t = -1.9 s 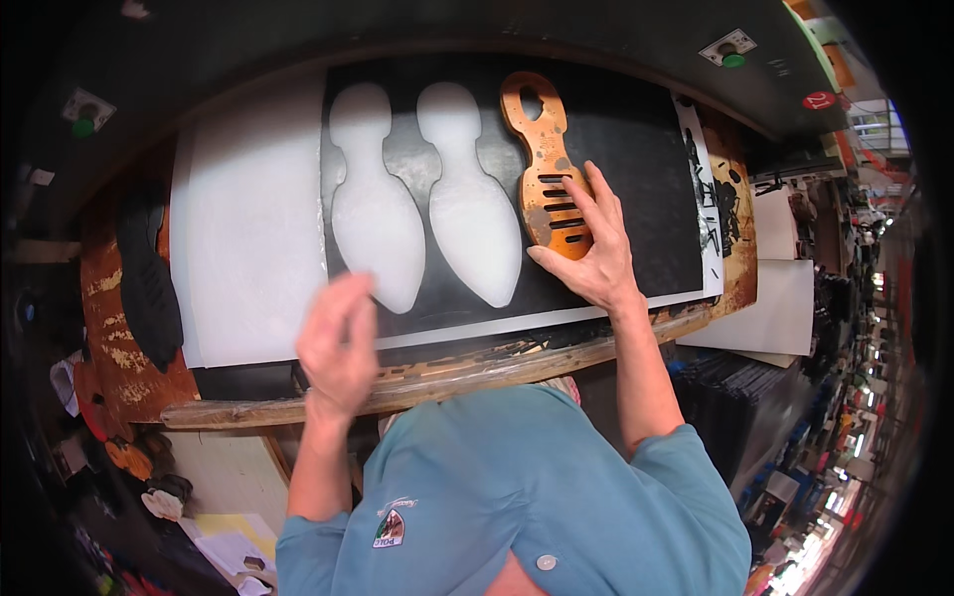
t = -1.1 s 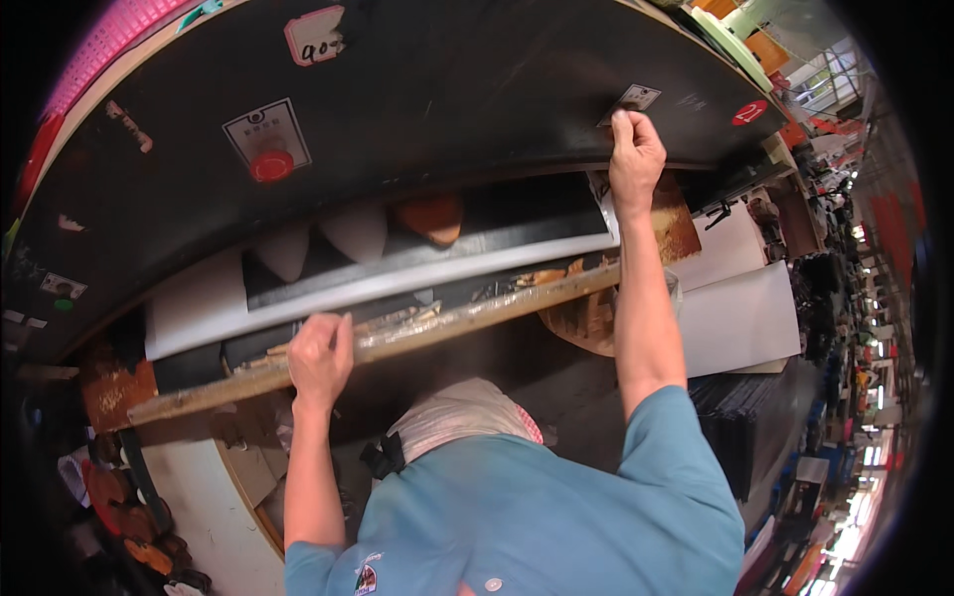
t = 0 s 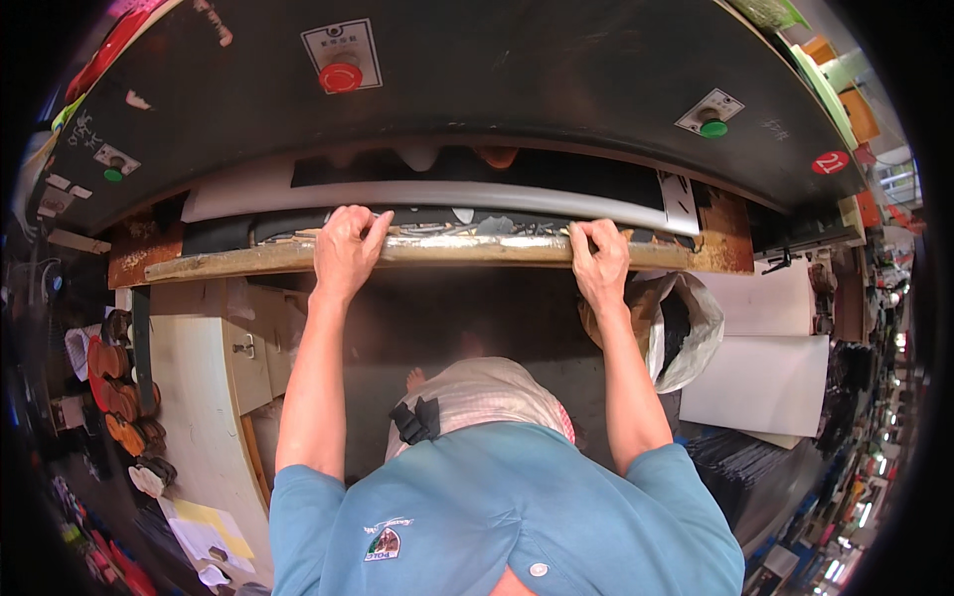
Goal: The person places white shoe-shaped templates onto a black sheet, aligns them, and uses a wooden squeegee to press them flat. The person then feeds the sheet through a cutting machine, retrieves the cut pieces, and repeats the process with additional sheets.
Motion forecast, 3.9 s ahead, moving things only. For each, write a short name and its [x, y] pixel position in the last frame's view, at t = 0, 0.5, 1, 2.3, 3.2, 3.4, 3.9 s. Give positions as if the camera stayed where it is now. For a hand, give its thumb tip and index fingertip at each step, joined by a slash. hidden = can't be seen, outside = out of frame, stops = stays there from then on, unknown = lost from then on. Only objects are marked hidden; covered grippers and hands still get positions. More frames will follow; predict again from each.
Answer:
orange sole-shaped cutting die: [496, 155] [496, 155] [518, 263] [585, 262] [533, 266] [532, 264] [529, 251]
large black rubber sheet: [470, 165] [470, 165] [470, 165] [470, 165] [437, 277] [436, 288] [436, 288]
sliding wooden press table with white cutting board: [440, 206] [421, 248] [411, 281] stops
black slotted rubber sole: hidden hidden hidden [199, 268] [153, 297] stops
left hand: [387, 217]/[368, 230] [402, 337]/[387, 349] [434, 297]/[437, 265] [194, 306]/[191, 292] [361, 345]/[332, 290] [444, 388]/[432, 324] [452, 383]/[437, 327]
right hand: [574, 226]/[574, 231] [519, 280]/[549, 238] [485, 337]/[505, 266] [549, 343]/[574, 287] [489, 345]/[518, 295] [492, 346]/[522, 290] [490, 337]/[517, 281]

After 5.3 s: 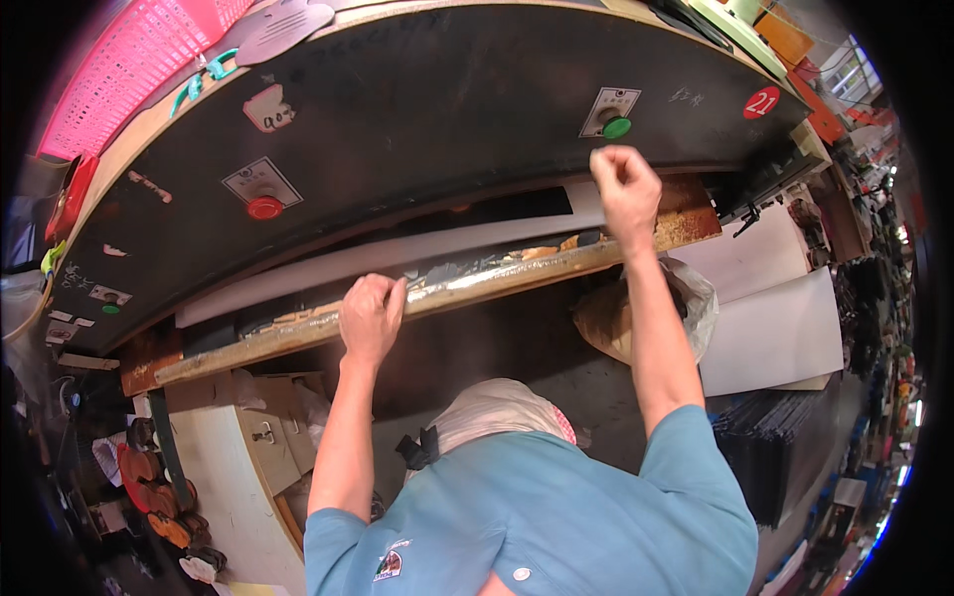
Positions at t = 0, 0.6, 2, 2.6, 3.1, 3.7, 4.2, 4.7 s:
orange sole-shaped cutting die: hidden hidden [457, 161] [472, 169] [501, 163] [500, 167] [496, 184] [508, 230]
sliding wooden press table with white cutting board: [410, 253] [425, 230] [394, 250] [394, 250] [394, 250] [394, 250] [409, 267] [423, 286]
black slotted rubber sole: hidden hidden [450, 167] [456, 201] [179, 263] hidden hidden hidden
left hand: [400, 282]/[392, 291] [409, 246]/[394, 259] [414, 223]/[410, 196] [433, 231]/[435, 228] [167, 283]/[158, 282] [239, 251]/[234, 239] [431, 316]/[431, 308] [417, 291]/[411, 298]
right hand: [594, 158]/[597, 159] [550, 215]/[557, 219] [468, 195]/[473, 169] [485, 191]/[483, 174] [496, 219]/[507, 175] [499, 225]/[502, 184] [515, 175]/[521, 169] [562, 184]/[568, 198]

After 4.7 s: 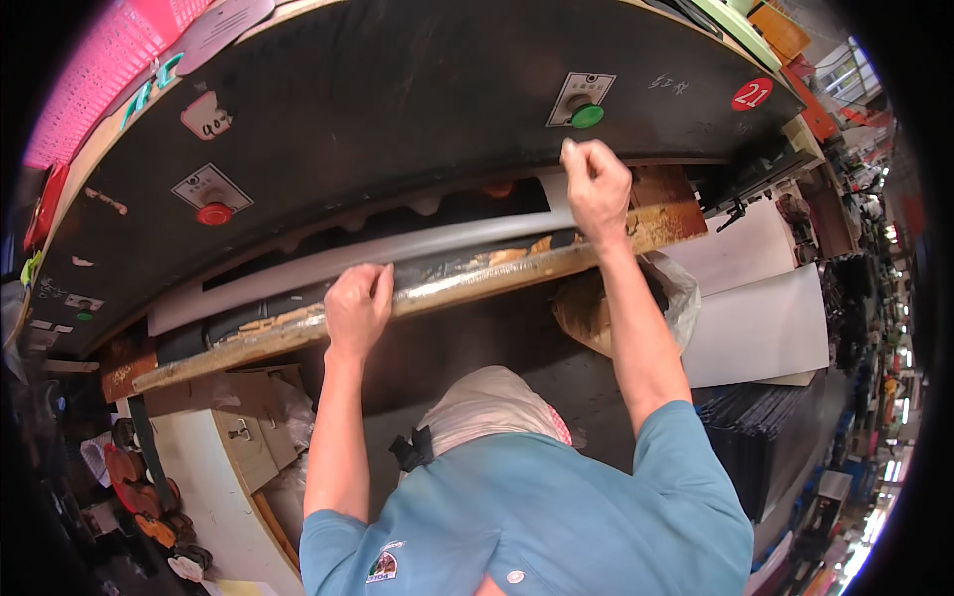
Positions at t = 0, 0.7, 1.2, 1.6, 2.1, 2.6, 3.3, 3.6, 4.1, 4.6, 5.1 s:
orange sole-shaped cutting die: [499, 189] [499, 189] [499, 189] [465, 221] [496, 203] [703, 168] [574, 193] [534, 206] [528, 194] [527, 210] [524, 216]
sliding wooden press table with white cutting board: [395, 261] [391, 239] [393, 284] [370, 290] stops
black slotted rubber sole: hidden hidden hidden hidden hidden [708, 178] hidden hidden hidden [517, 218] [407, 233]
left hand: [387, 270]/[380, 278] [394, 268]/[382, 278] [418, 342]/[406, 349] [422, 311]/[421, 303] [461, 243]/[455, 214] [457, 241]/[456, 209] [449, 236]/[452, 207] [450, 235]/[450, 207] [450, 233]/[450, 208] [513, 286]/[474, 216] [365, 293]/[373, 279]
right hand: [564, 147]/[569, 164] [526, 217]/[533, 231] [561, 254]/[564, 264] [464, 286]/[493, 223] [525, 261]/[525, 213] [756, 228]/[693, 167] [548, 237]/[587, 198] [527, 240]/[538, 212] [527, 258]/[558, 207] [541, 260]/[534, 217] [554, 246]/[527, 219]

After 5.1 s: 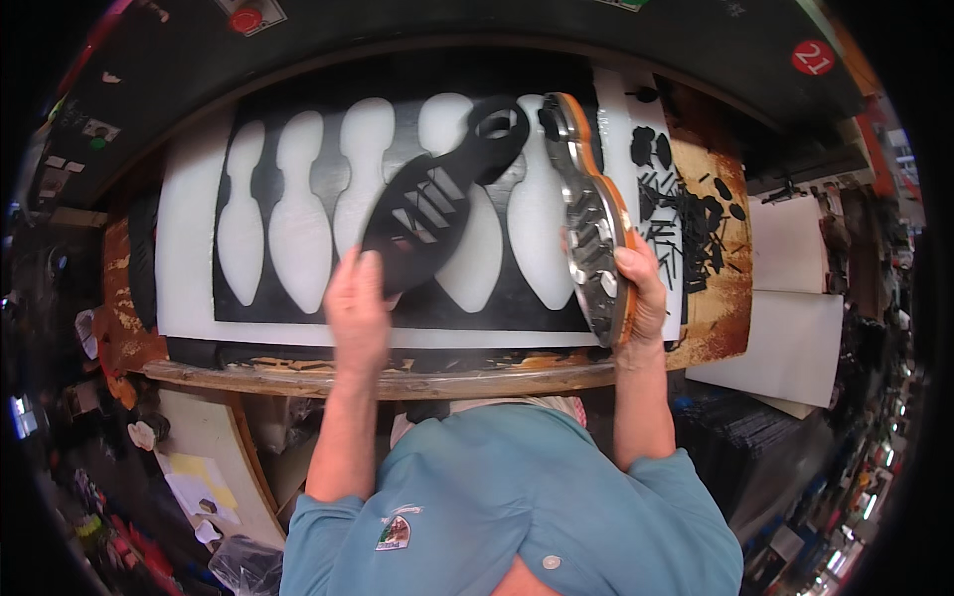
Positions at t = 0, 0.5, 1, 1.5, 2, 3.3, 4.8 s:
orange sole-shaped cutting die: [593, 213] [573, 199] [597, 201] [587, 201] [608, 223] [391, 220] [252, 279]
large black rubber sheet: [405, 197] [405, 197] [405, 197] [405, 197] [395, 230] [394, 223] [434, 367]
sliding wooden press table with white cutting board: [402, 221] [402, 221] [402, 221] [402, 221] [402, 221] [402, 221] [376, 266]
black slotted rubber sole: [441, 191] [359, 219] [147, 252] [140, 269] stops
left hand: [380, 257]/[393, 237] [306, 262]/[302, 240] [146, 284]/[129, 289] [433, 335]/[430, 291] [431, 450]/[431, 419] [275, 303]/[253, 263] [296, 339]/[285, 336]
right hand: [618, 254]/[590, 203] [561, 277]/[587, 214] [598, 279]/[615, 217] [581, 280]/[609, 216] [602, 292]/[626, 222] [400, 326]/[422, 242] [718, 157]/[696, 165]

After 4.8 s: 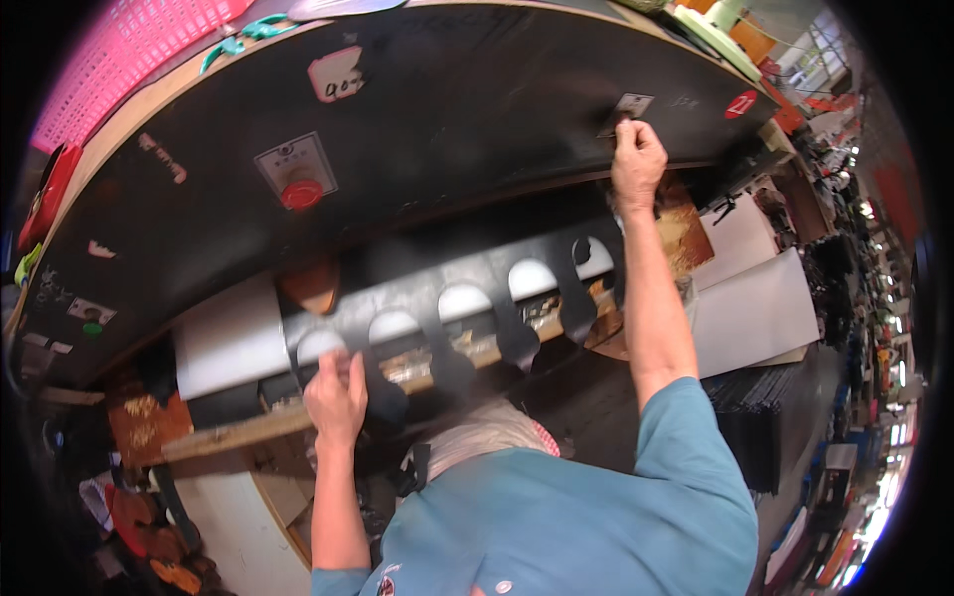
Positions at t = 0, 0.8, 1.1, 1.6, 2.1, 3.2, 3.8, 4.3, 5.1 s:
orange sole-shaped cutting die: [310, 282] [310, 282] [310, 282] [333, 350] [399, 408] [420, 375] [425, 419] hidden hidden
sliding wooden press table with white cutting board: [391, 320] [382, 320] [375, 323] [389, 411] [389, 411] [389, 411] [430, 412] [453, 436] [428, 426]
black slotted rubber sole: hidden hidden hidden hidden [396, 411] [184, 450] outside stops
left hand: [354, 356]/[342, 355] [359, 340]/[348, 349] [367, 356]/[357, 363] [336, 436]/[319, 409] [417, 482]/[376, 453] [200, 500]/[182, 494] [449, 513]/[450, 519] [438, 505]/[436, 515] [468, 479]/[460, 482]
right hand: [625, 119]/[616, 131] [536, 265]/[544, 273] [522, 264]/[524, 270] [340, 406]/[338, 338] [443, 457]/[418, 381] [447, 440]/[434, 383] [465, 427]/[467, 386] [652, 352]/[642, 359] [560, 409]/[567, 413]

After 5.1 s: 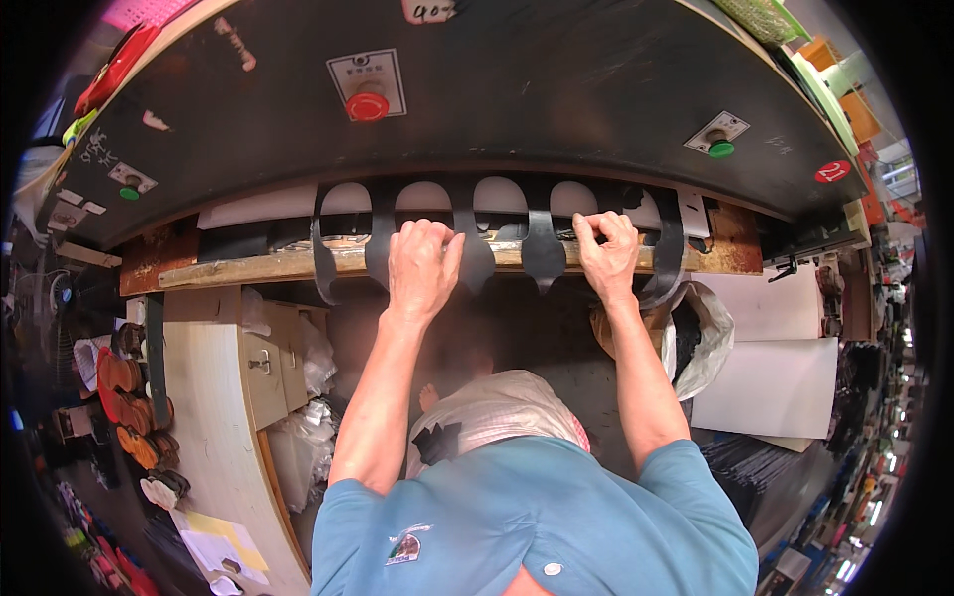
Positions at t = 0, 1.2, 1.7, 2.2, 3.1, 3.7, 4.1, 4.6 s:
orange sole-shaped cutting die: hidden [459, 266] [492, 264] [519, 257] [500, 341] [499, 374] [499, 388] [498, 407]
sliding wooden press table with white cutting board: [444, 221] [422, 300] [422, 300] [422, 300] [430, 355] [450, 380] [440, 376] [426, 446]
black slotted rubber sole: hidden hidden [295, 261] [182, 292] stops
left hand: [458, 244]/[449, 243] [480, 380]/[457, 318] [254, 313]/[256, 307] [226, 299]/[216, 282] [416, 427]/[413, 432] [454, 425]/[441, 416] [456, 419]/[442, 409] [453, 494]/[445, 481]
right hand: [577, 220]/[583, 231] [473, 328]/[488, 263] [518, 321]/[511, 261] [508, 333]/[521, 281] [631, 315]/[630, 324] [577, 384]/[582, 395] [580, 382]/[585, 392] [493, 425]/[531, 375]

